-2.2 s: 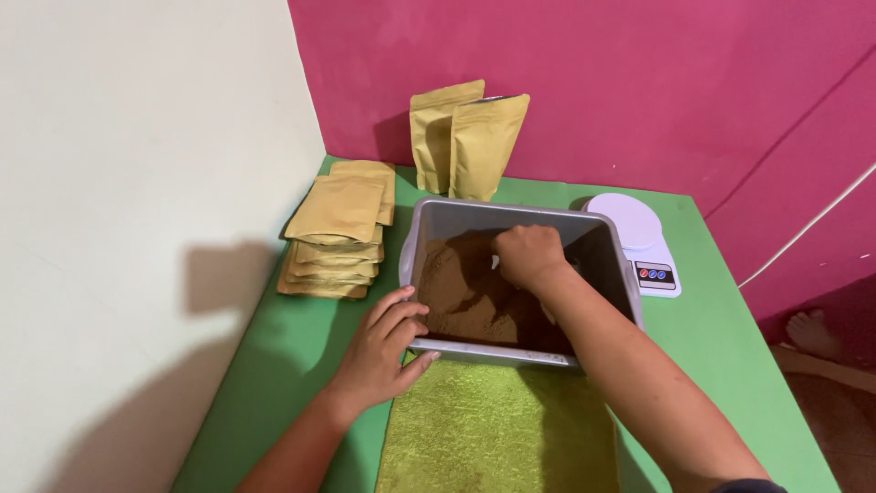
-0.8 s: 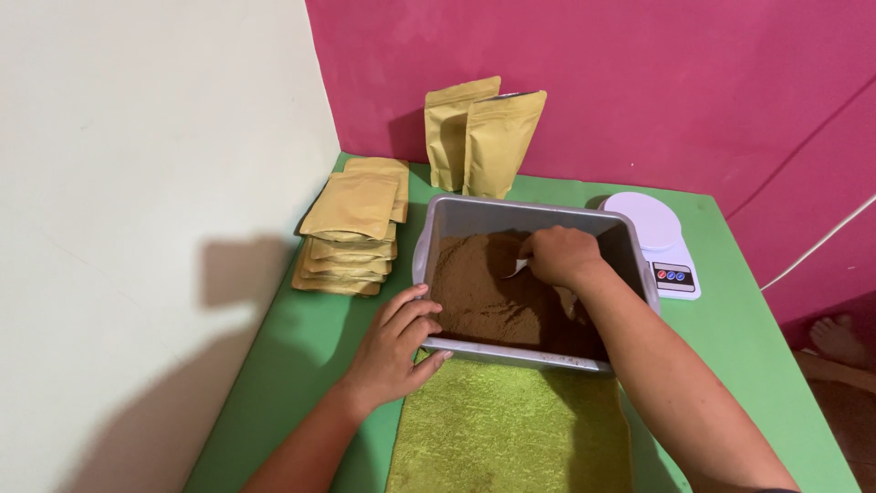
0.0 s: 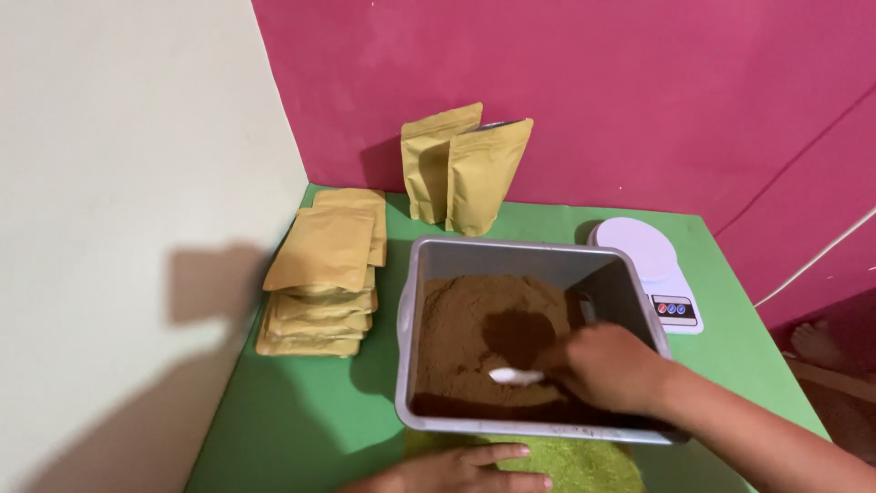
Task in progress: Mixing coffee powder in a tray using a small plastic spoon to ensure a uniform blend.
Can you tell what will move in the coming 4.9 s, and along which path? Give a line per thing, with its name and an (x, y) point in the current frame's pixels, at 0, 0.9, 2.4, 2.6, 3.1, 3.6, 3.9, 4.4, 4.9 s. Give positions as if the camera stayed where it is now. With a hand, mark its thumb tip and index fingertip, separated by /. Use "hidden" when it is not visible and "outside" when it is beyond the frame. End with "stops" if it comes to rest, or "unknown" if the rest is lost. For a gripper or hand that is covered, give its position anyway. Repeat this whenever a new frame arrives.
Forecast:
small white plastic spoon: (517, 375) (525, 342) (470, 329) (476, 310) (487, 339) (454, 330) (479, 323) (521, 311) (549, 287)
left hand: outside outside/(531, 480) (505, 492)/outside outside outside (525, 492)/(519, 486) outside/(518, 484) (522, 489)/(515, 480) outside
right hand: (558, 369)/(553, 372) (529, 318)/(526, 322) (500, 327)/(492, 330) (495, 315)/(501, 320) (501, 320)/(502, 324) (480, 327)/(471, 334) (512, 299)/(513, 303) (540, 302)/(540, 303) (562, 290)/(561, 290)

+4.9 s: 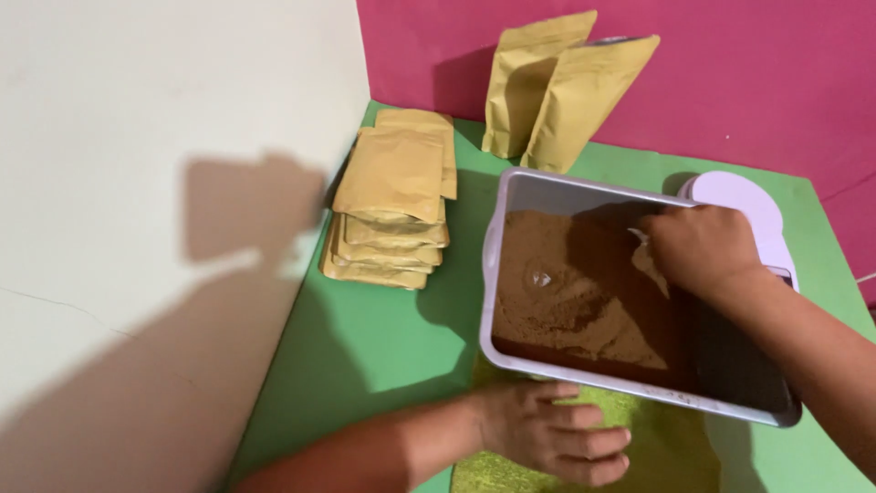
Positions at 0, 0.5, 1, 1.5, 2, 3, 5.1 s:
small white plastic spoon: (639, 237) (553, 308) (563, 224) (676, 256) (685, 241) (677, 320) (539, 252)
gray plastic tray of coffee powder: (630, 293) (643, 288) (650, 290) (637, 300) (636, 297) (634, 298) hidden
left hand: (606, 464)/(614, 460) (592, 405)/(602, 398) (599, 402)/(601, 393) (599, 405)/(588, 395) (591, 400)/(590, 395) (586, 400)/(586, 396) unknown
right hand: (657, 241)/(652, 242) (572, 303)/(558, 307) (599, 231)/(580, 224) (720, 256)/(715, 261) (712, 268)/(707, 276) (710, 319)/(732, 332) (563, 251)/(544, 260)

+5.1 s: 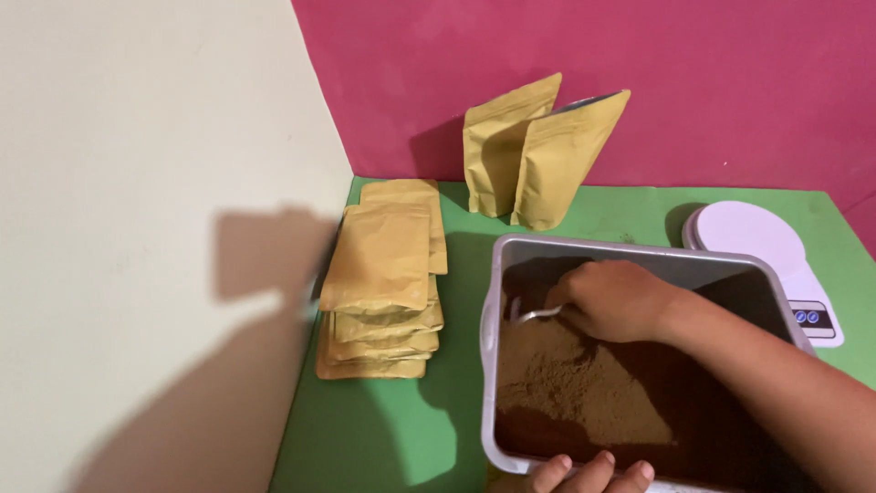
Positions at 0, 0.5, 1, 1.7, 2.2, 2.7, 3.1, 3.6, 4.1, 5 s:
small white plastic spoon: (539, 314) (518, 313) (528, 293) (521, 296) (524, 298) stops
gray plastic tray of coffee powder: hidden (647, 355) (662, 371) (646, 359) stops
right hand: (564, 312)/(547, 321) (547, 313)/(534, 306) (563, 287)/(557, 283) (550, 281)/(548, 284) (551, 282)/(549, 288) (551, 285)/(550, 289) (551, 286)/(552, 290) (546, 285)/(546, 290) (547, 289)/(542, 288) (553, 293)/(547, 296)

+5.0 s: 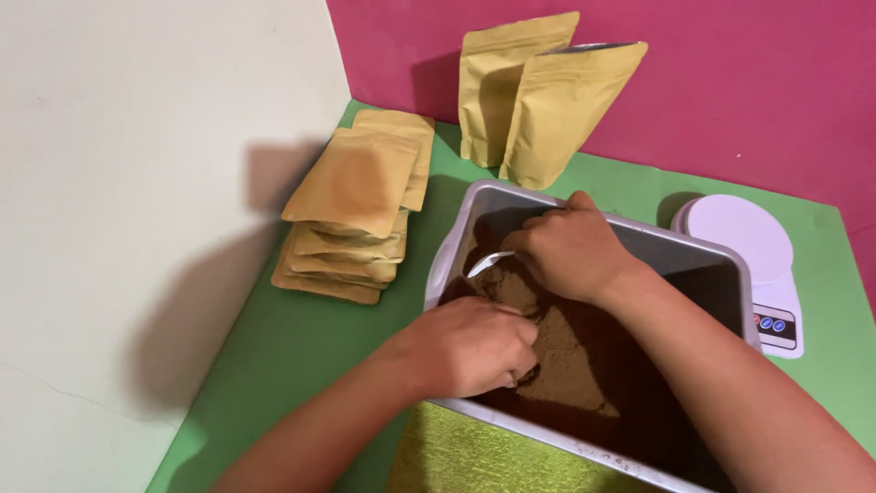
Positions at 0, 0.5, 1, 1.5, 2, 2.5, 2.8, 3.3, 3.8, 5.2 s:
small white plastic spoon: (490, 260) (494, 261) (494, 261) (495, 254) (496, 256) (497, 254) (498, 254) (495, 255) (496, 254) (518, 246)
left hand: (516, 382)/(506, 374) (545, 373)/(509, 363) (528, 350)/(522, 339) (528, 377)/(504, 349) (507, 358)/(495, 353) (522, 346)/(498, 339) (510, 326)/(507, 319) (467, 351)/(467, 351) (512, 342)/(486, 346) (529, 359)/(498, 355)
right hand: (523, 256)/(517, 258) (526, 255)/(517, 257) (527, 253)/(515, 262) (525, 251)/(527, 260) (525, 248)/(518, 259) (529, 248)/(510, 251) (528, 249)/(513, 254) (524, 250)/(512, 249) (526, 254)/(509, 249) (554, 244)/(551, 247)

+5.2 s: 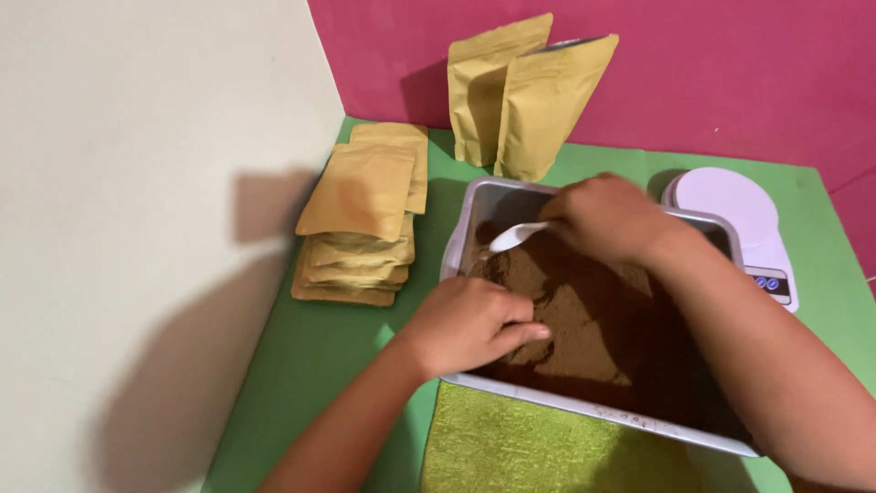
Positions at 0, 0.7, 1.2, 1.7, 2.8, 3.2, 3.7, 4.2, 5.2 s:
small white plastic spoon: (519, 234) (575, 277) (595, 289) (524, 290) (573, 267) (565, 266) (553, 267) (563, 263) (555, 249)
gray plastic tray of coffee powder: (598, 307) (597, 313) (598, 306) (597, 303) (603, 314) (608, 325) (597, 307) (593, 301) (593, 301)
left hand: (541, 333)/(512, 334) (507, 407)/(481, 378) (503, 402)/(476, 369) (499, 401)/(472, 371) (525, 449)/(534, 407) outside/(592, 488) (542, 463)/(558, 391) (548, 471)/(526, 455) (387, 365)/(377, 292)
right hand: (552, 228)/(549, 231) (584, 281)/(594, 290) (613, 266)/(612, 263) (531, 291)/(536, 285) (592, 258)/(577, 259) (589, 260)/(572, 260) (571, 259)/(564, 253) (593, 253)/(568, 258) (584, 260)/(586, 256)

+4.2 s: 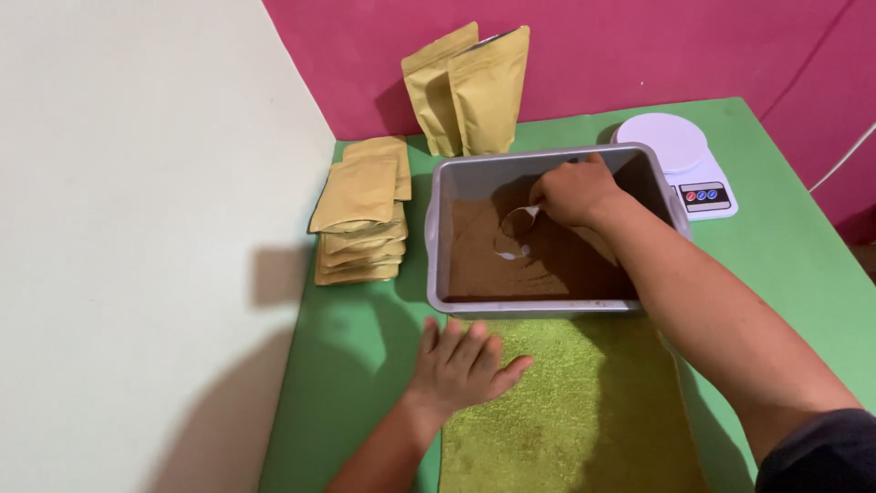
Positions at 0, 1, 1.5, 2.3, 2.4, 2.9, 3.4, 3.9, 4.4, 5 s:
small white plastic spoon: (528, 214) (517, 202) (490, 215) (498, 197) (487, 229) (521, 211) (601, 212) (613, 237) (553, 244) (501, 201)
left hand: (532, 361)/(498, 331) (393, 305)/(380, 261) (406, 308)/(431, 269) (449, 303)/(447, 279) (445, 292)/(418, 244) (443, 291)/(415, 239) (443, 306)/(432, 249) (435, 294)/(425, 246) (429, 285)/(435, 255) (426, 289)/(448, 275)
right hand: (548, 198)/(533, 209) (541, 204)/(545, 203) (511, 212)/(506, 216) (523, 190)/(523, 192) (499, 227)/(487, 234) (544, 193)/(539, 200) (637, 197)/(641, 218) (630, 221)/(635, 220) (567, 229)/(584, 227) (490, 172)/(494, 175)

